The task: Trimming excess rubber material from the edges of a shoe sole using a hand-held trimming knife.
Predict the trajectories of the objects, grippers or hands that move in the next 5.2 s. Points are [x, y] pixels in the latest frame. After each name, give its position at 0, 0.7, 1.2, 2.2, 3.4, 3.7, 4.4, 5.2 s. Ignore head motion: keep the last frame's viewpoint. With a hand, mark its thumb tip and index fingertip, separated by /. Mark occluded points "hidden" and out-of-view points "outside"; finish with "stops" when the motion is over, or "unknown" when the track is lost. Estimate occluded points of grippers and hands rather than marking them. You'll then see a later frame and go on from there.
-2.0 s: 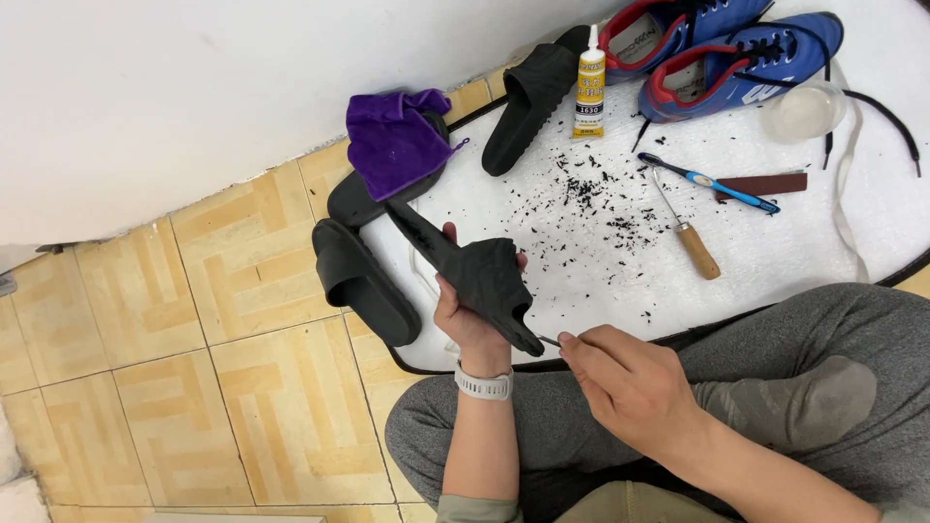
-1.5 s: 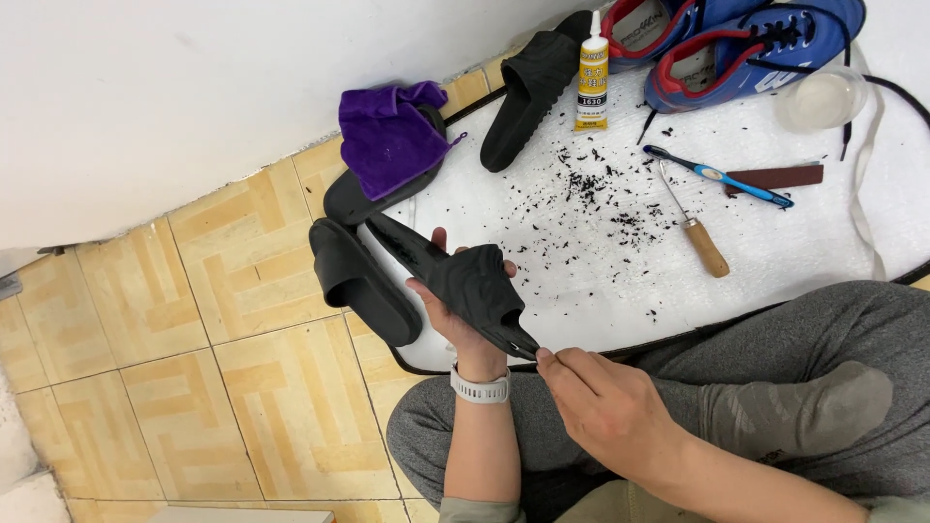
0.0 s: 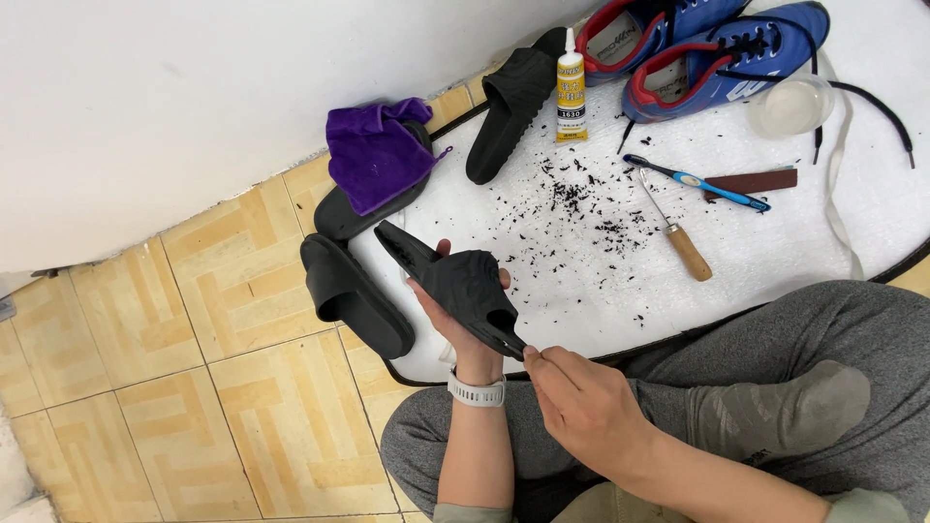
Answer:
black slide sandal: [458, 289] [460, 286] [458, 284] [465, 288] [478, 292] stops
left hand: [407, 281]/[449, 244] [412, 279]/[452, 247] [411, 278]/[446, 248] [419, 282]/[454, 247] [434, 283]/[468, 251] stops
right hand: [537, 365]/[529, 355] [542, 348]/[538, 356] [536, 375]/[523, 333] [569, 393]/[545, 354] [562, 382]/[541, 351] [573, 396]/[543, 360] [577, 384]/[547, 351] [555, 389]/[536, 341]

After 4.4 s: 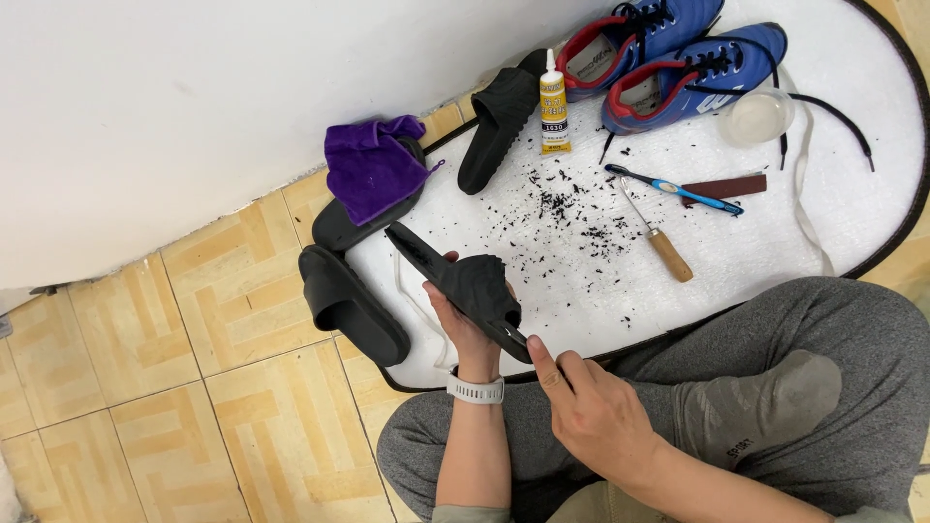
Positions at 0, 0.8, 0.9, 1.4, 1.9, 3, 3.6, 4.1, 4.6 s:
black slide sandal: [466, 289] [464, 288] [464, 289] [466, 289] [468, 288] [446, 291] [442, 292] [449, 289] [455, 289]
wooden-handled trimming knife: [525, 344] [519, 337] [517, 338] [518, 337] [521, 335] [505, 352] [504, 343] [505, 329] [511, 337]
left hand: [426, 284]/[457, 256] [424, 283]/[455, 256] [424, 283]/[455, 256] [423, 282]/[453, 254] [427, 280]/[458, 252] [401, 287]/[440, 257] [400, 289]/[453, 271] [407, 287]/[453, 266] [412, 281]/[454, 263]
right hand: [565, 376]/[535, 343] [544, 381]/[524, 334] [543, 381]/[522, 338] [563, 372]/[527, 335] [576, 366]/[530, 334] [545, 388]/[513, 351] [552, 373]/[515, 341] [556, 362]/[513, 326] [558, 371]/[522, 334]

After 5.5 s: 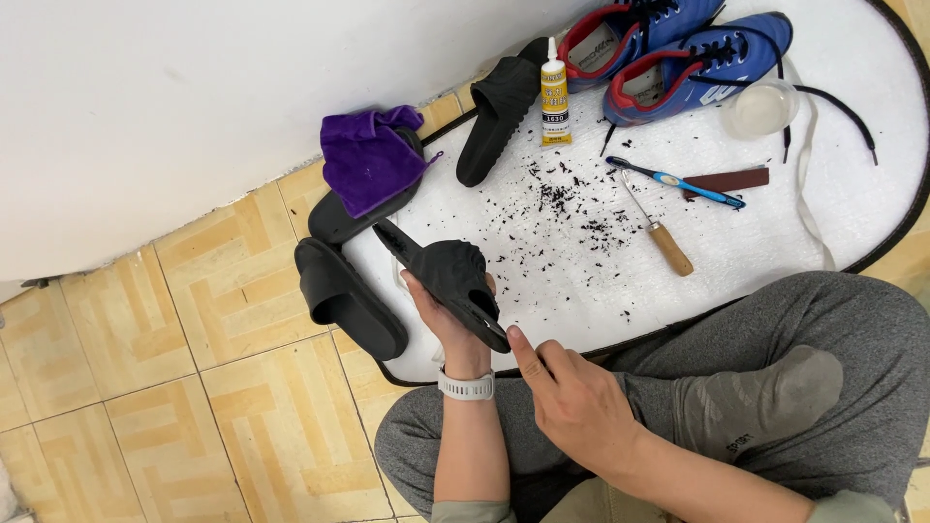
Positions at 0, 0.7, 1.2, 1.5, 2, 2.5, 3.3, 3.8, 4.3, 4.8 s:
wooden-handled trimming knife: [504, 336] [514, 340] [510, 322] [507, 327] [505, 325] [515, 327] [515, 318] [507, 322] [536, 346] [547, 395]
left hand: [402, 274]/[451, 256] [409, 276]/[459, 261] [419, 276]/[457, 257] [412, 273]/[456, 256] [414, 273]/[461, 258] [412, 270]/[449, 249] [422, 267]/[460, 250] [421, 269]/[460, 254] [409, 281]/[437, 252] [410, 282]/[440, 251]
right hand: [547, 368]/[514, 332] [555, 382]/[524, 339] [553, 366]/[520, 320] [550, 372]/[517, 325] [546, 366]/[514, 323] [554, 374]/[525, 327] [557, 358]/[523, 315] [535, 363]/[512, 359] [546, 356]/[546, 344] [531, 375]/[536, 402]

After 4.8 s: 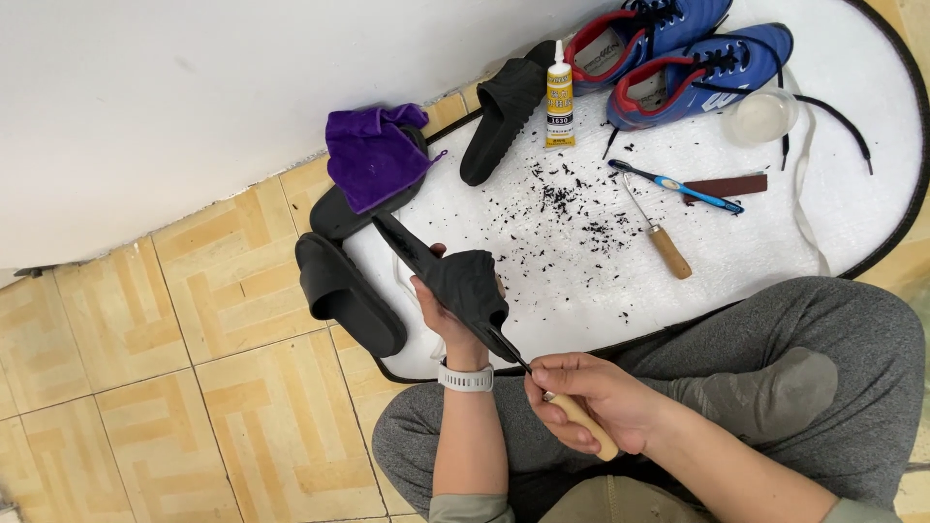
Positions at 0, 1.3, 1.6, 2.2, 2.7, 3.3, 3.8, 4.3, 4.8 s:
black slide sandal: [456, 286] [435, 287] [434, 286] [438, 282] [437, 281] [440, 280] [440, 279] [452, 280] [457, 277]
wooden-handled trimming knife: [548, 392] [521, 361] [515, 360] [521, 339] [528, 338] [521, 340] [522, 338] [524, 326] [518, 316]
left hand: [413, 278]/[443, 249] [391, 279]/[427, 250] [392, 280]/[426, 252] [398, 281]/[441, 258] [397, 279]/[439, 254] [400, 277]/[433, 250] [402, 277]/[436, 251] [412, 276]/[457, 251] [418, 271]/[460, 251]
right hand: [532, 372]/[536, 399] [532, 382]/[522, 347] [523, 374]/[515, 342] [531, 352]/[525, 324] [534, 358]/[536, 319] [540, 361]/[524, 318] [542, 357]/[526, 318] [547, 345]/[531, 305] [536, 340]/[522, 302]

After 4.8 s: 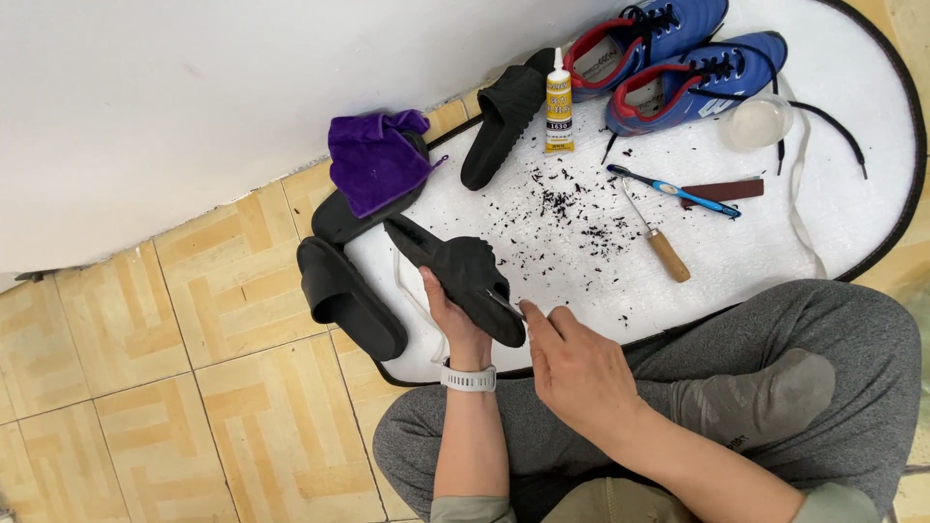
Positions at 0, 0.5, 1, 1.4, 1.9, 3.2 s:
wooden-handled trimming knife: [520, 315] [534, 329] [531, 330] [539, 328] stops
right hand: [538, 339]/[525, 301] [550, 350]/[539, 315] [546, 350]/[535, 315] [553, 350]/[546, 312] [548, 342]/[535, 306] [549, 324]/[545, 334]

